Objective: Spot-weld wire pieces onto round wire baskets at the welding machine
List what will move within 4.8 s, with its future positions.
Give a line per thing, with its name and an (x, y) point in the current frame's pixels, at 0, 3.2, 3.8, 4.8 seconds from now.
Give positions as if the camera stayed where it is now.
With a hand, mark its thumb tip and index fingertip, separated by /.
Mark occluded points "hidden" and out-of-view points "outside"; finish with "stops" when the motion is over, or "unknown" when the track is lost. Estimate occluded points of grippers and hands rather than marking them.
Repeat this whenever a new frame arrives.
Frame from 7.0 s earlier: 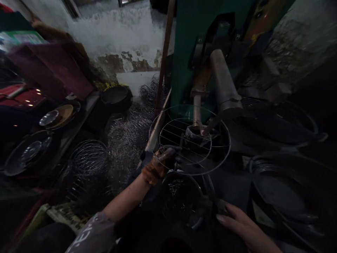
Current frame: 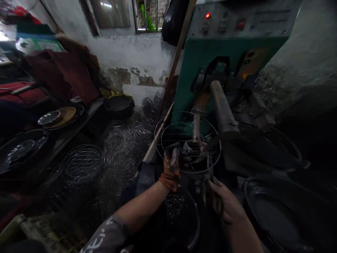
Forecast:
round wire basket: (187, 143) (192, 146) (187, 152) (194, 174)
dark metal pliers: (210, 184) (265, 226) hidden hidden
left hand: (177, 146)/(177, 145) (187, 168)/(170, 149) (180, 172)/(165, 155) (182, 175)/(177, 134)
right hand: (206, 181)/(203, 180) (240, 208)/(246, 208) (203, 181)/(202, 186) (231, 202)/(227, 199)

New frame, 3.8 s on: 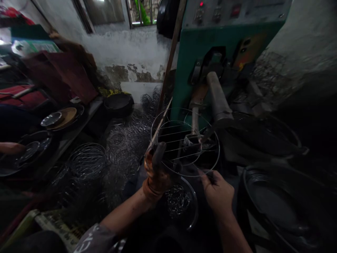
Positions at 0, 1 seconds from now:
round wire basket: (184, 143) (192, 163)
left hand: (178, 162)/(163, 146) (179, 163)/(172, 125)
right hand: (200, 170)/(201, 175) (228, 187)/(225, 186)

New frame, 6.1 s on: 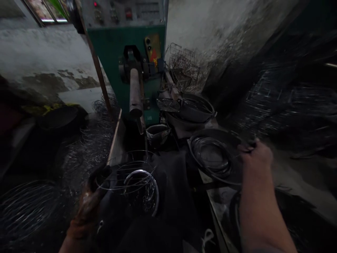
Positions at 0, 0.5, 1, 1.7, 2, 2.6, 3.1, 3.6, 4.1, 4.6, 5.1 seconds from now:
round wire basket: (127, 172) (116, 173) (130, 164) (123, 158) (124, 160) (127, 164) (129, 162) (135, 153) (143, 145) (145, 142) (146, 139)
thin wire ring: hidden (218, 156) (154, 156) (128, 168) (138, 171) (132, 167) (134, 164) (139, 155) (146, 146) (147, 143) (148, 140)
left hand: (109, 177)/(103, 165) (94, 183)/(92, 173) (116, 171)/(110, 157) (120, 164)/(107, 151) (116, 163)/(106, 153) (125, 171)/(120, 151) (120, 174)/(116, 154) (126, 163)/(124, 145) (134, 153)/(132, 139) (137, 148)/(135, 142) (139, 144)/(135, 141)

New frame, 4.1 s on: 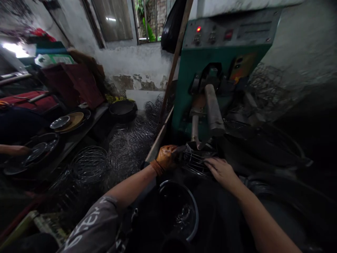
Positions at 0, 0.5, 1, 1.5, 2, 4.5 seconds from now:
round wire basket: (195, 160) (198, 159) (199, 155) (200, 153) (200, 152) (190, 152)
thin wire ring: (198, 163) (200, 161) (201, 157) (203, 155) (202, 154) (192, 154)
left hand: (183, 164)/(184, 149) (187, 161)/(186, 153) (189, 157)/(185, 152) stops
right hand: (206, 162)/(201, 162) (211, 162)/(205, 161) (214, 159)/(208, 159) (214, 155)/(209, 154) (214, 155)/(209, 154) (207, 151)/(207, 154)

